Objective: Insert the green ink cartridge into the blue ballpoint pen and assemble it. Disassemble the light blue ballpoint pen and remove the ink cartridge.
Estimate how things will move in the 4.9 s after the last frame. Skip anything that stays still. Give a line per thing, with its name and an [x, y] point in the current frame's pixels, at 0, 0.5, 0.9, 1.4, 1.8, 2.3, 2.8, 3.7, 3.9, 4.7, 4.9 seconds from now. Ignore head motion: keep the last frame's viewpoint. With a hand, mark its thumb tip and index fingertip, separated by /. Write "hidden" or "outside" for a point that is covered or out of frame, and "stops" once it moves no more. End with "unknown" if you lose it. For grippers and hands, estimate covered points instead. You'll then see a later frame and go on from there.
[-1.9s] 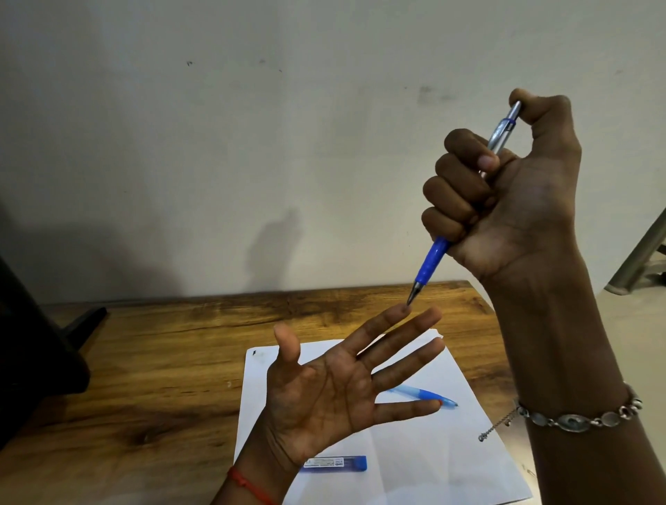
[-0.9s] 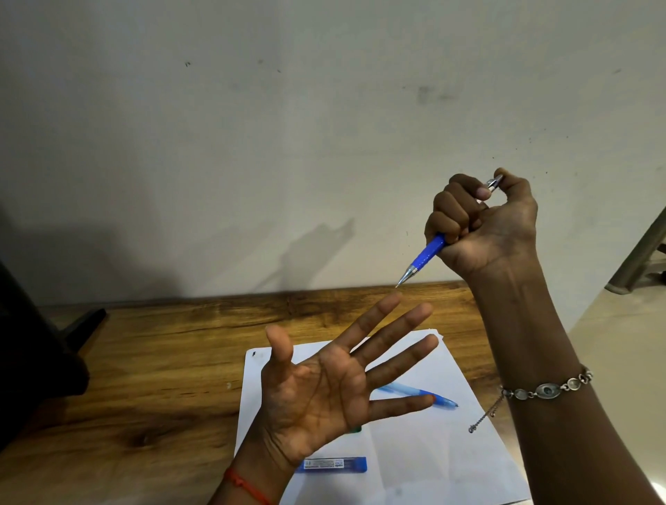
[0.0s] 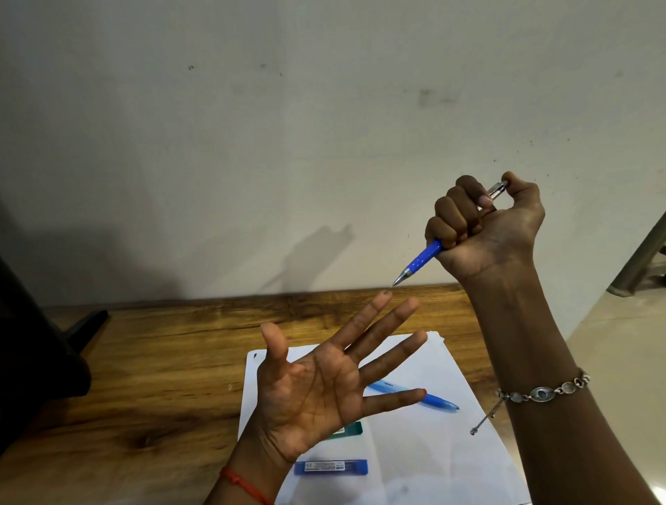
blue and silver mechanical pencil: [448, 235] [445, 238] [445, 237] [430, 226] [377, 272] [359, 349] [361, 362] [360, 362] [365, 370] stops
green lead case: [343, 430] [343, 430] [343, 430] [343, 430] [343, 430] [343, 430] [343, 430] [343, 430] [343, 430] [330, 463] [330, 450]
left hand: [318, 322]/[409, 304] [314, 322]/[406, 303] [310, 321]/[405, 300] [300, 306]/[387, 291] [276, 276]/[349, 286] [320, 354]/[322, 337] [322, 364]/[324, 342] [324, 359]/[319, 334] [320, 353]/[317, 337] [299, 447]/[299, 423] [300, 434]/[298, 418]
right hand: [501, 176]/[485, 209] [498, 179]/[482, 211] [499, 177]/[481, 211] [484, 166]/[450, 197] [431, 229]/[407, 247] [394, 347]/[390, 333] [391, 357]/[386, 343] [381, 353]/[381, 343] [356, 408]/[352, 390] [350, 429]/[344, 414] [351, 415]/[344, 401]

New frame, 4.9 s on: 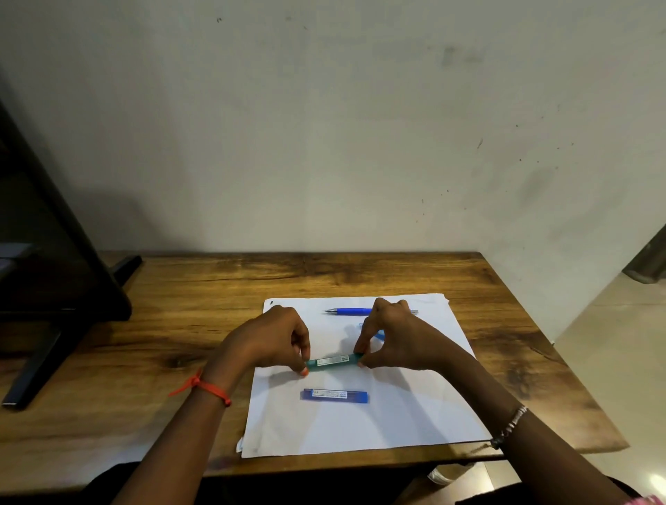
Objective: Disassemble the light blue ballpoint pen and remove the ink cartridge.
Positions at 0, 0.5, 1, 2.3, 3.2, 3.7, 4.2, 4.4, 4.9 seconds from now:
light blue mechanical pencil: [381, 335] [381, 335] [381, 335] [363, 320] [342, 302] [339, 300] [330, 298] [331, 296] [336, 304]
green lead case: [333, 361] [357, 291] [354, 300] [361, 306] stops
small translucent blue pencil cap: [362, 321] [362, 321] [362, 321] [386, 267] [387, 278] [386, 275] [418, 256] hidden hidden
left hand: [309, 369]/[307, 356] [309, 303]/[318, 285] [307, 315]/[325, 290] [365, 300]/[374, 291] [353, 288]/[363, 296] [354, 286]/[362, 297] [341, 284]/[349, 296] [340, 285]/[348, 297] [345, 291]/[353, 304]
right hand: [355, 356]/[350, 345] [377, 291]/[374, 287] [378, 295]/[370, 289] [370, 292]/[366, 292] [386, 276]/[379, 274] [388, 273]/[377, 269] [417, 259]/[407, 261] [403, 283]/[392, 279] [377, 283]/[371, 286]

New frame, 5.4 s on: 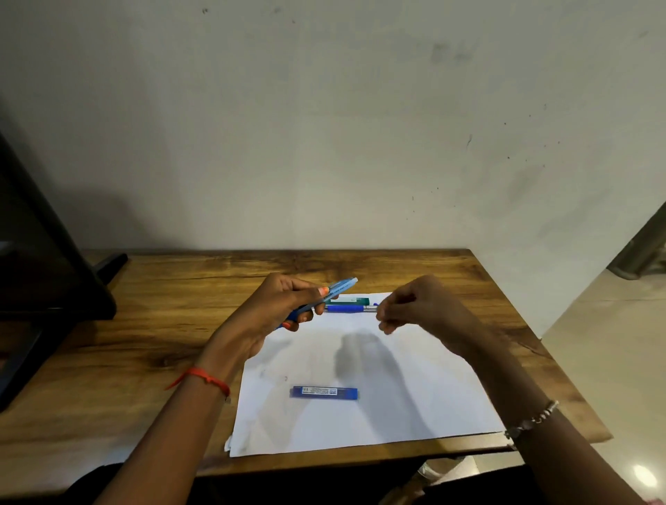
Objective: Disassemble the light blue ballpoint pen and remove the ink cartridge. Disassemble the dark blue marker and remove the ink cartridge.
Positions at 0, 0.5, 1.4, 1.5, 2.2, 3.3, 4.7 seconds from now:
light blue mechanical pencil: [317, 301] [319, 309] [321, 327] [324, 331] [329, 338] stops
dark blue lead case: [324, 393] [324, 393] [324, 393] [324, 393] [324, 393] [358, 277] [340, 321]
blue lead case cap: [352, 394] [352, 394] [352, 394] [352, 394] [352, 394] [362, 303] [408, 284]
left hand: [327, 289]/[333, 302] [329, 299]/[332, 318] [336, 322]/[343, 326] [340, 328]/[345, 326] [350, 339]/[349, 318] [353, 287]/[357, 276] [357, 311]/[362, 306]
right hand: [384, 316]/[379, 320] [376, 337]/[366, 329] [392, 348]/[382, 331] [396, 347]/[387, 329] [392, 349]/[388, 332] [358, 309]/[363, 313] [408, 278]/[399, 282]

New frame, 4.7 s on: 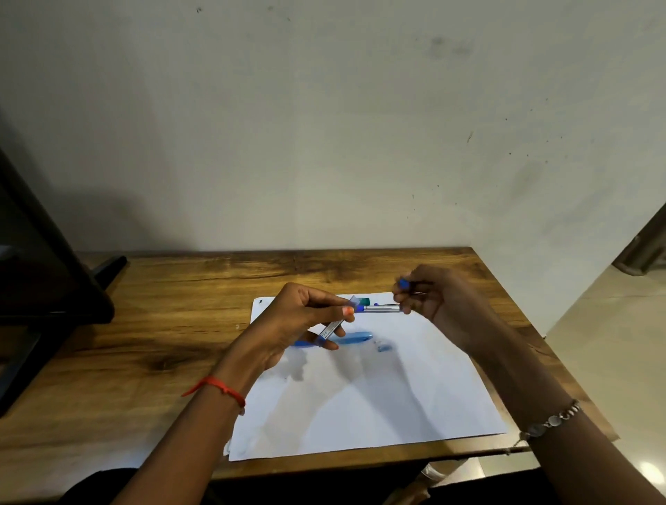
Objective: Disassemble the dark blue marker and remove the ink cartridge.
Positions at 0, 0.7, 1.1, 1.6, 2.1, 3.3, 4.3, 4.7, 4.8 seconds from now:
dark blue lead case: [335, 323] [331, 304] stops
blue lead case cap: [404, 284] [378, 327] [376, 324] [390, 314] hidden [384, 296] [357, 293] stops
left hand: [353, 312]/[358, 308] [350, 304]/[347, 297] [342, 298]/[342, 290] [339, 297]/[339, 293] [338, 295]/[340, 292] [339, 289]/[344, 291] stops
right hand: [405, 278]/[395, 282] [358, 318]/[352, 317] [358, 310]/[349, 313] [361, 298]/[362, 308] [374, 282]/[372, 296] [385, 297]/[370, 286] [361, 293]/[358, 290] stops

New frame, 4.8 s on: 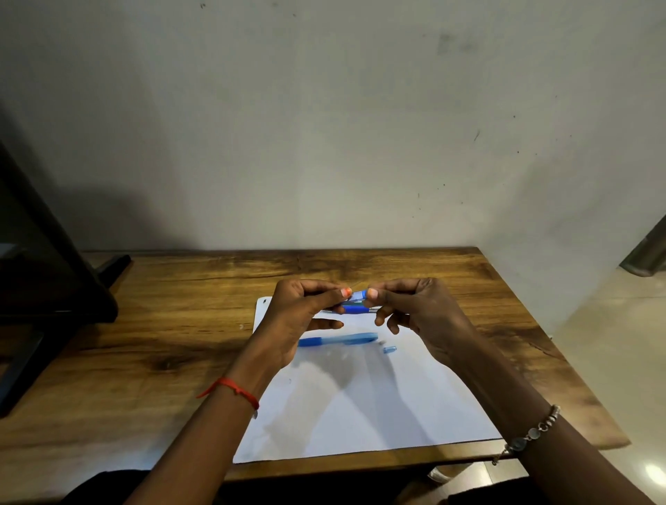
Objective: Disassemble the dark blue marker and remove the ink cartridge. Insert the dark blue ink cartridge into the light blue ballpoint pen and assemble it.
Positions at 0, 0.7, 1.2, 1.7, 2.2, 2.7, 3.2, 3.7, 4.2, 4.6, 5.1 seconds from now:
light blue mechanical pencil: [331, 340] [331, 340] [331, 340] [331, 340] [331, 340] [343, 326] [352, 289] [351, 290] [357, 296] [355, 300] [347, 304]
dark blue lead case: [339, 301] [344, 304] [342, 312] [338, 374] stops
blue lead case cap: [364, 295] [364, 301] [363, 309] [364, 370] stops
thin pencil lead: hidden hidden hidden hidden hidden hidden [393, 255] [381, 266] [380, 264] hidden hidden
left hand: [347, 291]/[352, 291] [350, 295]/[353, 295] [348, 293]/[353, 295] [349, 297]/[351, 299] [361, 324]/[356, 310] [351, 322]/[356, 314] [354, 301]/[353, 286] [355, 297]/[354, 283] [362, 302]/[362, 290] stops
right hand: [367, 295]/[365, 293] [364, 304]/[366, 300] [369, 311]/[366, 310] [368, 324]/[367, 325] [394, 286]/[387, 288] [410, 268]/[405, 265] [405, 245]/[412, 230] [391, 258]/[395, 245] [381, 266]/[379, 241] [393, 287]/[387, 281] [385, 334]/[378, 329]

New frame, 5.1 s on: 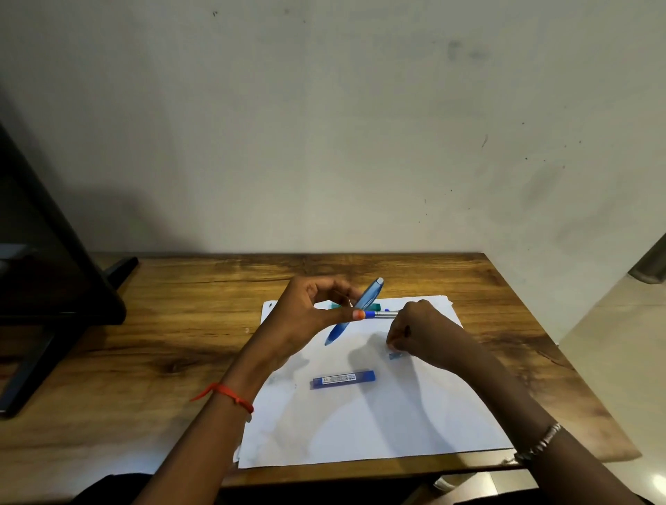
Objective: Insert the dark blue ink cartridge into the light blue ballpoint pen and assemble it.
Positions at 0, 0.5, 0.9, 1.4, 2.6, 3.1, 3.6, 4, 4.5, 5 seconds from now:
light blue mechanical pencil: [355, 311] [356, 312] [355, 312] [355, 317] [357, 320] [353, 315] [351, 313] [352, 314] [354, 318] [371, 316]
small translucent blue pencil cap: [394, 355] [394, 355] [394, 355] [394, 355] [394, 355] [393, 298] [405, 272] [397, 275] [394, 285] [405, 269]
tiny white pencil eraser: [388, 348] [397, 274] [394, 275] [393, 287] [396, 291] [389, 281] [388, 277] [391, 279] hidden hidden
left hand: [364, 311]/[366, 298] [366, 310]/[368, 299] [367, 310]/[367, 298] [369, 320]/[370, 305] [367, 320]/[372, 310] [365, 314]/[370, 303] [365, 310]/[368, 300] [366, 310]/[370, 302] [368, 312]/[373, 304] [378, 307]/[386, 299]
right hand: [390, 339]/[383, 335] [398, 279]/[398, 277] [398, 278]/[390, 266] [396, 288]/[387, 286] [401, 353]/[390, 329] [393, 302]/[383, 295] [407, 275]/[399, 260] [399, 276]/[393, 269] [394, 286]/[394, 272] [387, 286]/[375, 278]

